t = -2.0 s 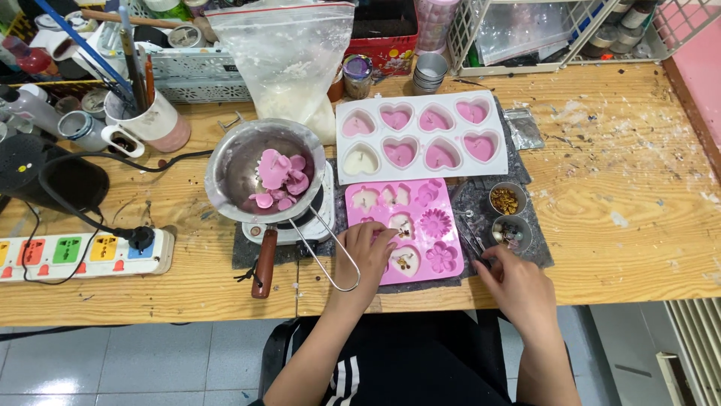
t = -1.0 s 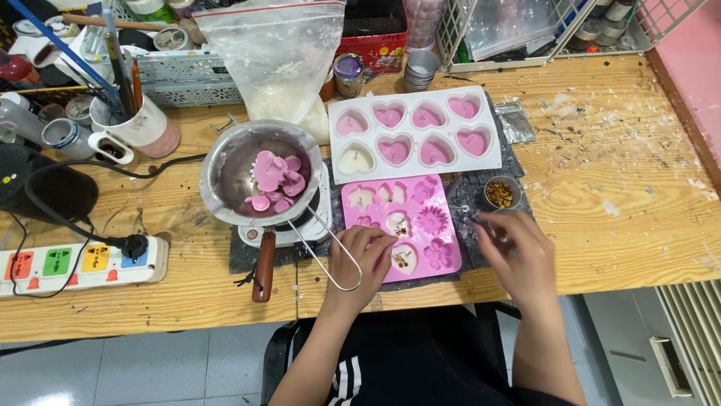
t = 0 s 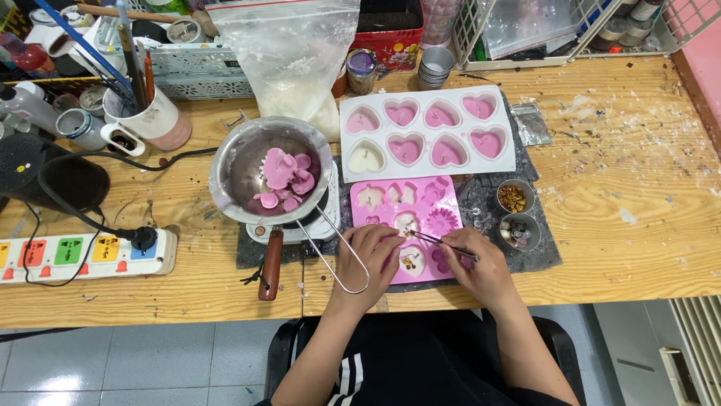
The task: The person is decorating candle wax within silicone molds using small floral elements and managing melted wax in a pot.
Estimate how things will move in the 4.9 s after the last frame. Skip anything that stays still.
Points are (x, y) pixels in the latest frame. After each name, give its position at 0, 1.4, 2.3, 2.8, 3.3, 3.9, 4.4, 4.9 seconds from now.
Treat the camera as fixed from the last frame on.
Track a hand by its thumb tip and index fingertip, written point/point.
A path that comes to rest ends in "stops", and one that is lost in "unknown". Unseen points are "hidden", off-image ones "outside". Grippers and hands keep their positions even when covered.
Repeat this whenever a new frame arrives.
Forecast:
metal tweezers: (443, 245) (568, 220) (442, 247) (529, 242) (572, 225) (445, 276) (449, 274) (457, 266)
right hand: (441, 248)/(448, 242) (566, 221)/(574, 217) (441, 249)/(447, 242) (511, 230)/(522, 234) (568, 223)/(579, 223) (438, 283)/(446, 276) (446, 275)/(454, 269) (458, 268)/(469, 260)

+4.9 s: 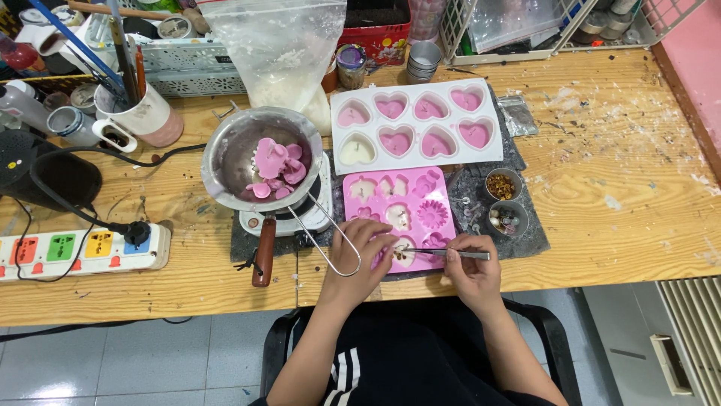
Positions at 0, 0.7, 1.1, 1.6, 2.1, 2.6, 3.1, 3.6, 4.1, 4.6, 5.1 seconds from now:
metal tweezers: (447, 253) (437, 261) (525, 248) (556, 205) (572, 190) (520, 248) (451, 261) (448, 259) (439, 262) (442, 256) (553, 227)
left hand: (389, 249)/(393, 239) (393, 262)/(393, 245) (393, 262)/(395, 248) (392, 258)/(395, 244) (386, 257)/(391, 244) (390, 259)/(393, 246) (407, 269)/(418, 249) (395, 265)/(397, 247) (395, 267)/(397, 249) (394, 266)/(395, 246) (408, 266)/(407, 242)
right hand: (448, 254)/(458, 246) (432, 265)/(444, 258) (503, 236)/(521, 236) (553, 203)/(558, 199) (577, 184)/(577, 190) (514, 244)/(511, 244) (433, 258)/(432, 257) (438, 264)/(439, 255) (425, 265)/(428, 257) (430, 256)/(432, 254) (530, 215)/(529, 218)

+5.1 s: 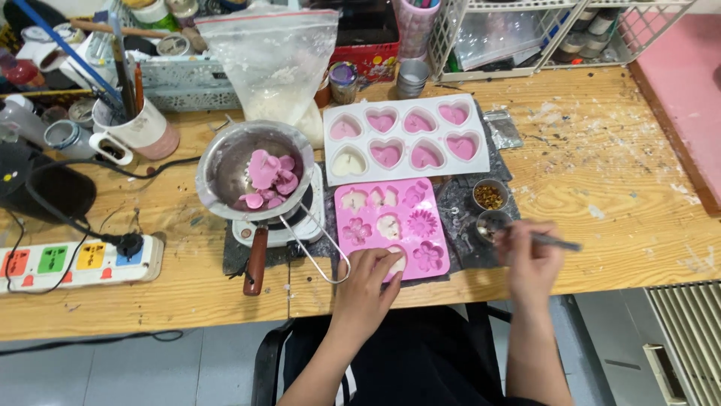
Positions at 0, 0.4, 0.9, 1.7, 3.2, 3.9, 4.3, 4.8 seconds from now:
metal tweezers: (539, 238) (546, 208) (554, 205) (432, 277) (469, 266) (539, 217) (551, 217) (514, 214)
left hand: (401, 279)/(398, 255) (416, 269)/(415, 248) (397, 270)/(397, 249) (388, 279)/(381, 255) (394, 277)/(387, 252) (481, 228)/(491, 193) (476, 235)/(476, 204) (400, 270)/(396, 242)
right hand: (516, 228)/(516, 230) (528, 202)/(533, 202) (537, 203)/(542, 200) (417, 278)/(422, 272) (446, 262)/(449, 263) (522, 208)/(527, 209) (533, 214)/(538, 211) (517, 227)/(518, 213)

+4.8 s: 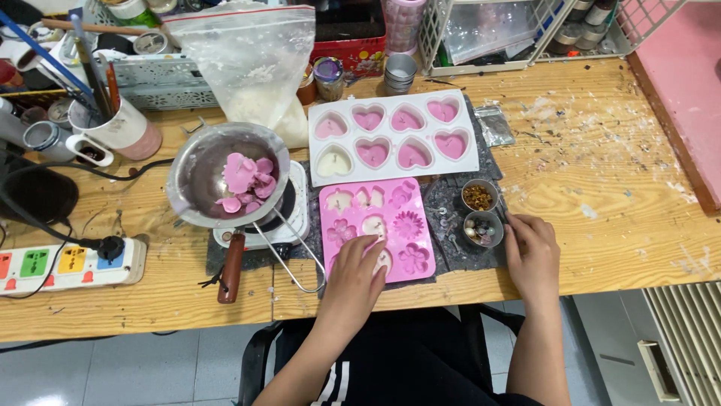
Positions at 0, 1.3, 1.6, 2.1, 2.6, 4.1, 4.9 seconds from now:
metal tweezers: (506, 214) (497, 221) (497, 221) (497, 221) (507, 225) (411, 265) (402, 264)
left hand: (386, 272)/(383, 244) (372, 285)/(369, 260) (367, 285)/(364, 260) (365, 274)/(363, 266) (365, 274)/(361, 267) (365, 276)/(358, 274) (362, 279)/(356, 277)
right hand: (509, 228)/(510, 213) (398, 270)/(393, 255) (399, 271)/(395, 254) (471, 247)/(478, 242) (516, 247)/(523, 248) (403, 265)/(410, 263) (394, 263)/(403, 262)

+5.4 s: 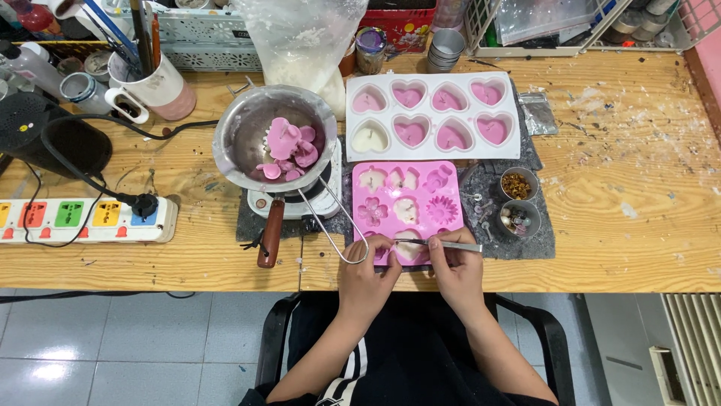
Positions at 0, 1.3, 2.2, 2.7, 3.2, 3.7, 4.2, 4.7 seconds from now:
metal tweezers: (439, 244) (596, 205) (587, 196) (604, 197) (562, 200) (546, 205) stops
pink silicone flower mold: (408, 212) (408, 212) (408, 212) (408, 212) (408, 212) (408, 212) (405, 219) (402, 227)
left hand: (394, 254)/(389, 247) (472, 233)/(482, 205) (520, 207)/(545, 147) (513, 205)/(530, 146) (433, 224)/(435, 192) (407, 241)/(399, 204) (396, 258)/(396, 213) (435, 250)/(410, 203)
right hand: (433, 242)/(438, 242) (577, 195)/(597, 198) (559, 193)/(579, 190) (575, 192)/(592, 192) (553, 209)/(561, 206) (560, 210)/(561, 210) (433, 187)/(427, 163) (416, 181)/(421, 173)

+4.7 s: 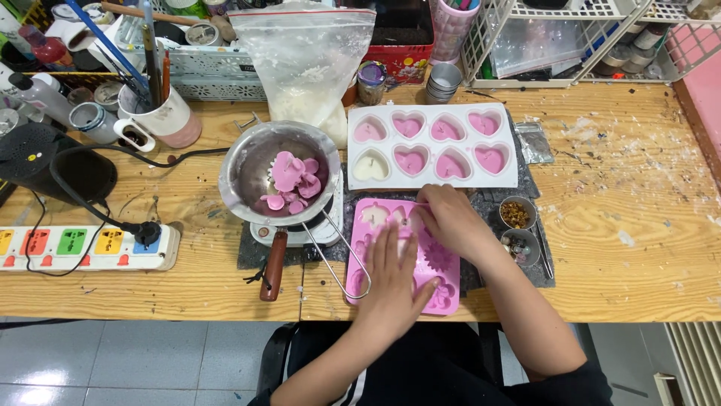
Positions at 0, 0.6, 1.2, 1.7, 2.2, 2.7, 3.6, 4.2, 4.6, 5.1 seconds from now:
pink silicone flower mold: (403, 255) (402, 257) (404, 254) (429, 234) (420, 239) (435, 237) (445, 234) (410, 249) stops
left hand: (436, 281)/(411, 234) (445, 269)/(422, 219) (453, 282)/(428, 231) (462, 295)/(436, 235) (462, 297)/(425, 240) (462, 310)/(453, 258) (446, 304)/(424, 257) (446, 298)/(443, 251) (452, 311)/(454, 253) (455, 318)/(455, 256)
right hand: (417, 211)/(422, 203) (429, 211)/(434, 209) (434, 210)/(436, 204) (455, 214)/(462, 212) (438, 237)/(444, 231) (479, 207)/(482, 205) (502, 227)/(501, 227) (461, 258)/(464, 255) (467, 255)/(467, 255) (473, 250)/(471, 252)

